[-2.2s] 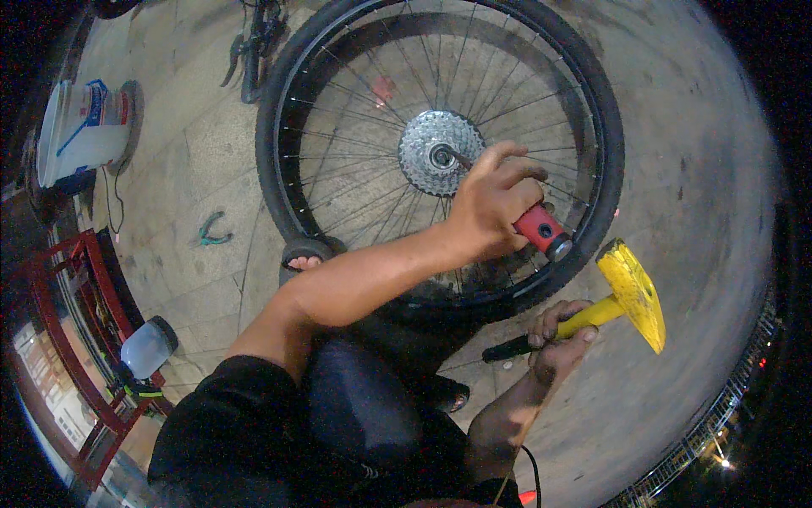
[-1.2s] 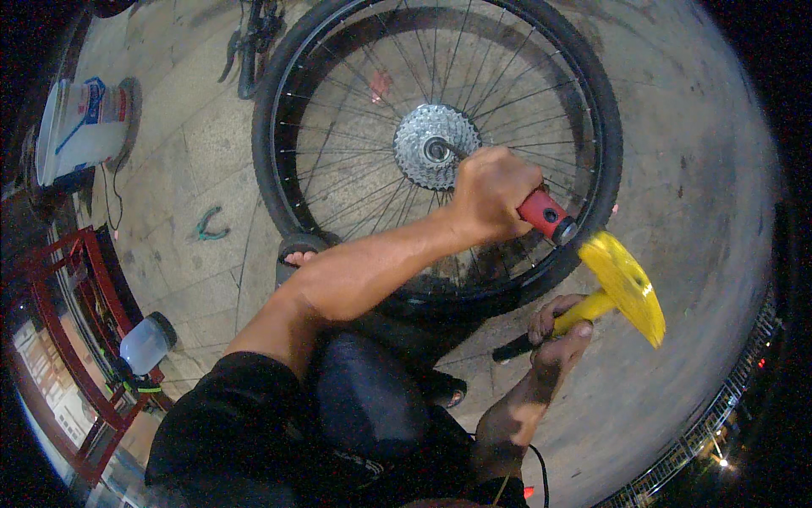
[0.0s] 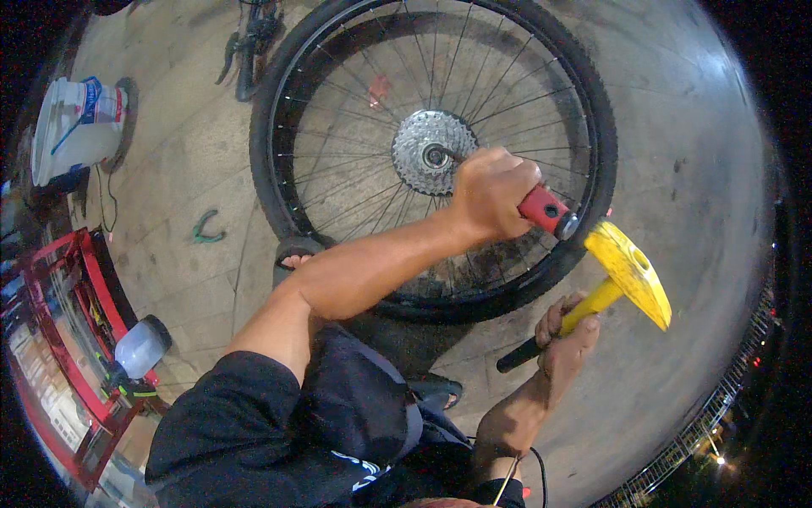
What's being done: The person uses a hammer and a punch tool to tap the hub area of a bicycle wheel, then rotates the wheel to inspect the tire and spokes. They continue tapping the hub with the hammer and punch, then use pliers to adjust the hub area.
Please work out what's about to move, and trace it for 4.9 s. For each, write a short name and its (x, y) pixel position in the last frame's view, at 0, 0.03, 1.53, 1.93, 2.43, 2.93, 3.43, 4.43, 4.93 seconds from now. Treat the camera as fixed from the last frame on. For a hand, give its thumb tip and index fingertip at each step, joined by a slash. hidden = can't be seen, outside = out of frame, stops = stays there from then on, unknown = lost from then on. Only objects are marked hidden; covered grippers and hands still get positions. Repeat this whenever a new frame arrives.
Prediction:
yellow hammer with black grip: (605, 295) (609, 297) (585, 299) (586, 295) (595, 293) (605, 289) (595, 271) (591, 294) (576, 267)
red-handled screwdriver punch: (535, 203) (538, 206) (529, 213) (533, 208) (538, 204) (541, 196) (534, 183) (336, 170) (334, 129)
left hand: (530, 207)/(531, 185) (531, 209)/(532, 185) (520, 228)/(519, 195) (525, 225)/(520, 192) (526, 217)/(523, 187) (532, 204)/(530, 183) (525, 196)/(522, 172) (377, 163)/(365, 155) (371, 135)/(365, 129)
right hand: (597, 312)/(570, 300) (601, 315)/(573, 302) (582, 321)/(559, 310) (584, 316)/(557, 302) (589, 308)/(564, 302) (596, 295)/(567, 290) (599, 286)/(569, 286) (585, 326)/(558, 306) (574, 306)/(563, 270)

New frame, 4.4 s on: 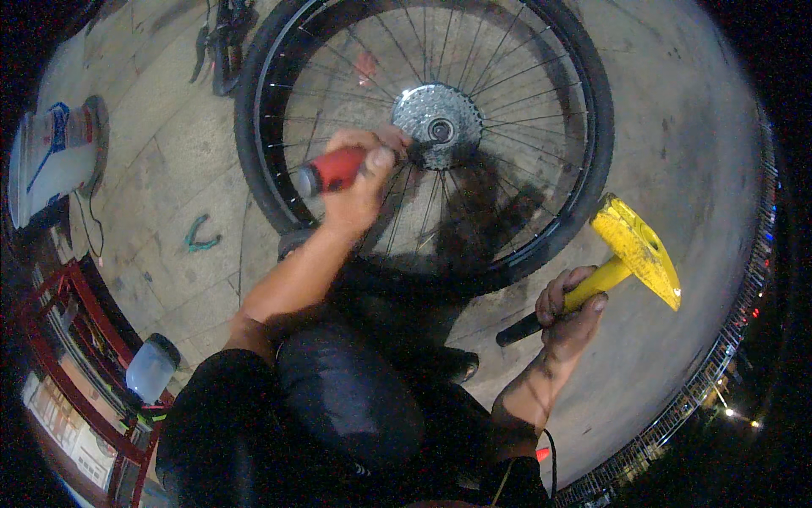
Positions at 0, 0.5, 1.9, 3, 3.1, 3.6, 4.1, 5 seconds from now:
yellow hammer with black grip: (612, 273) (598, 260) (190, 120) (516, 328) (519, 329) (522, 307) (509, 310) (509, 310)
red-handled screwdriver punch: (345, 166) (336, 122) (339, 136) (336, 118) (349, 128) (353, 190) (234, 196) (302, 202)
left hand: (389, 155)/(374, 147) (378, 125)/(369, 119) (380, 127)/(376, 104) (369, 136)/(363, 120) (381, 146)/(375, 132) (377, 204)/(370, 180) (252, 194)/(246, 187) (321, 208)/(311, 191)
right hand: (604, 299)/(573, 280) (595, 284)/(577, 247) (274, 154)/(188, 133) (503, 347)/(511, 336) (501, 340)/(507, 334) (511, 316)/(509, 314) (562, 302)/(561, 300) (442, 161)/(460, 108)

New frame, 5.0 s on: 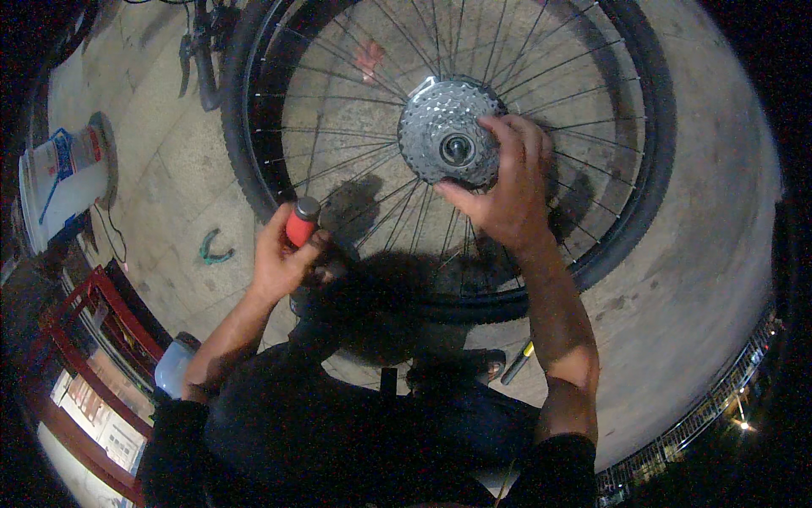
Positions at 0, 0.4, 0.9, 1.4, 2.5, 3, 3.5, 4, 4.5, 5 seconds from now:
red-handled screwdriver punch: (299, 230) (308, 215) (331, 217) (348, 234) (369, 256) (316, 224) (384, 323) (432, 366) hidden hidden
bicycle wheel with sprocket cassette: (453, 137) (453, 137) (453, 137) (453, 137) (453, 137) (453, 137) (452, 123) (513, 187) (612, 501) outside
left hand: (321, 236)/(310, 216) (328, 227)/(319, 204) (350, 235)/(345, 207) (369, 249)/(358, 225) (381, 272)/(376, 246) (340, 233)/(336, 197) (366, 316)/(373, 284) (416, 368)/(421, 356) (391, 388)/(385, 376) (83, 217)/(127, 173)
right hand: (460, 180)/(479, 115) (460, 178)/(481, 127) (454, 176)/(478, 122) (458, 174)/(480, 118) (460, 174)/(467, 115) (580, 176)/(631, 157) (597, 238)/(599, 225) (653, 305)/(667, 273) unknown

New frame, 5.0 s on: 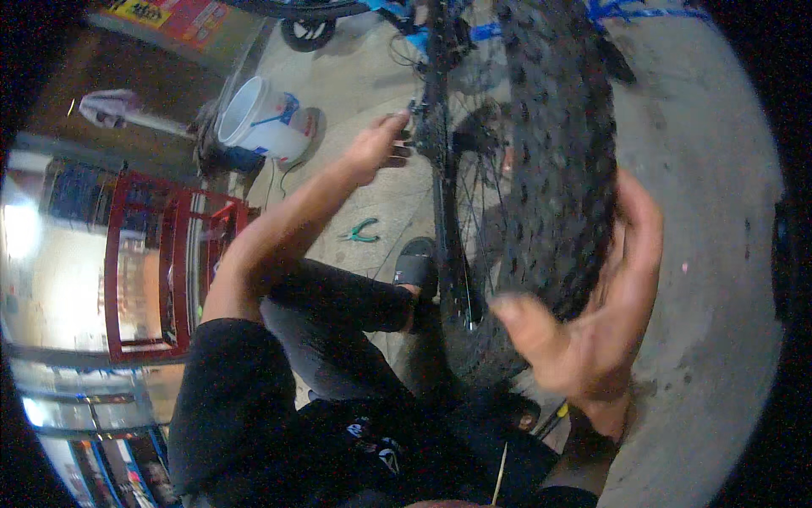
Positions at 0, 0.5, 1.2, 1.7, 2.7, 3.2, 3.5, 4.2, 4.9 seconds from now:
bicycle wheel with sprocket cassette: (488, 146) (485, 144) (463, 131) (465, 143) (468, 135) (470, 150) (461, 154) (460, 160) (465, 160)
left hand: (401, 111)/(408, 121) (443, 120)/(435, 123) (417, 108)/(430, 136) (415, 118)/(422, 146) (418, 118)/(421, 119) (417, 127)/(421, 126) (404, 131)/(410, 131) (405, 143)/(415, 135) (403, 141)/(419, 153)
right hand: (493, 308)/(598, 162) (469, 350)/(579, 197) (430, 337)/(535, 149) (427, 359)/(531, 206) (431, 367)/(527, 207) (427, 386)/(498, 253) (421, 403)/(480, 277) (406, 430)/(398, 380) (416, 428)/(393, 401)

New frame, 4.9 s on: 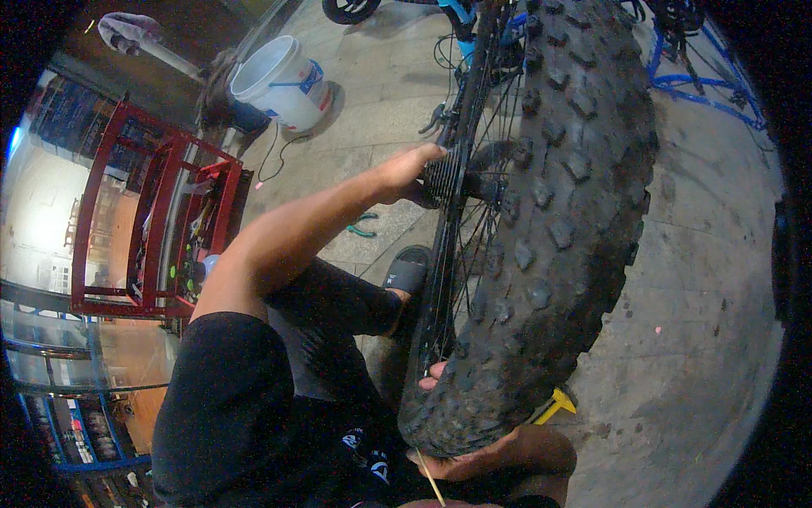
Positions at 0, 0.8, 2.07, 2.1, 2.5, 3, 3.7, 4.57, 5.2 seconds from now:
yellow hammer with black grip: (552, 409) (552, 409) (552, 409) (552, 409) (552, 409) (552, 409) (552, 409) (537, 420) (530, 424)
red-handled screwdriver punch: (482, 377) (482, 377) (482, 377) (482, 377) (482, 377) (482, 377) (541, 371) (567, 302) (514, 189)
bicycle wheel with sprocket cassette: (495, 187) (510, 188) (562, 252) (561, 251) (562, 259) (563, 263) (561, 257) (555, 250) (555, 250)
left hand: (441, 151)/(451, 166) (462, 158)/(453, 164) (555, 251)/(547, 217) (555, 252)/(547, 219) (547, 256)/(548, 220) (554, 256)/(546, 225) (538, 267)/(546, 232) (534, 321)/(572, 296) (532, 179)/(527, 179)
right hand: (421, 447)/(407, 420) (454, 463)/(477, 369) (602, 379)/(617, 360) (600, 379)/(616, 361) (591, 385)/(602, 369) (473, 398)/(480, 392) (545, 403)/(558, 380) (544, 329)/(578, 298) (518, 426)/(527, 431)

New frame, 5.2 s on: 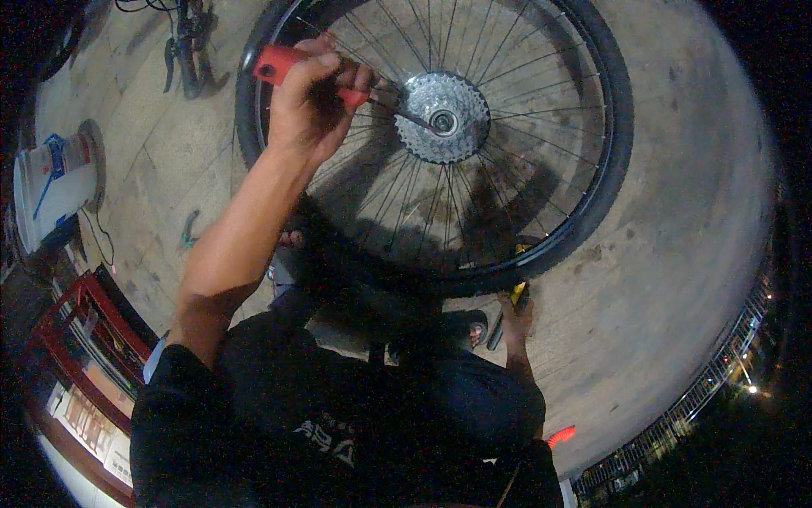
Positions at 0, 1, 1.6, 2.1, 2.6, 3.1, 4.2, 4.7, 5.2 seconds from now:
yellow hammer with black grip: (518, 293) (617, 312) (693, 164) (691, 159) (695, 176) (694, 180) (696, 195) (667, 139) outside
red-handled screwdriver punch: (317, 80) (352, 61) (366, 51) (373, 40) (355, 37) (364, 40) (383, 47) (380, 44) (372, 31)
left hand: (330, 53)/(323, 56) (363, 33)/(354, 50) (388, 29)/(378, 37) outside/(357, 8) outside/(339, 3) outside/(346, 5) (404, 17)/(397, 34) (405, 17)/(395, 38) (415, 22)/(401, 36)
right hand: (506, 299)/(518, 293) (597, 332)/(594, 338) (674, 222)/(672, 209) (673, 224)/(670, 212) (678, 236)/(672, 224) (676, 241)/(672, 228) (672, 263)/(670, 245) (658, 223)/(660, 197) (547, 20)/outside

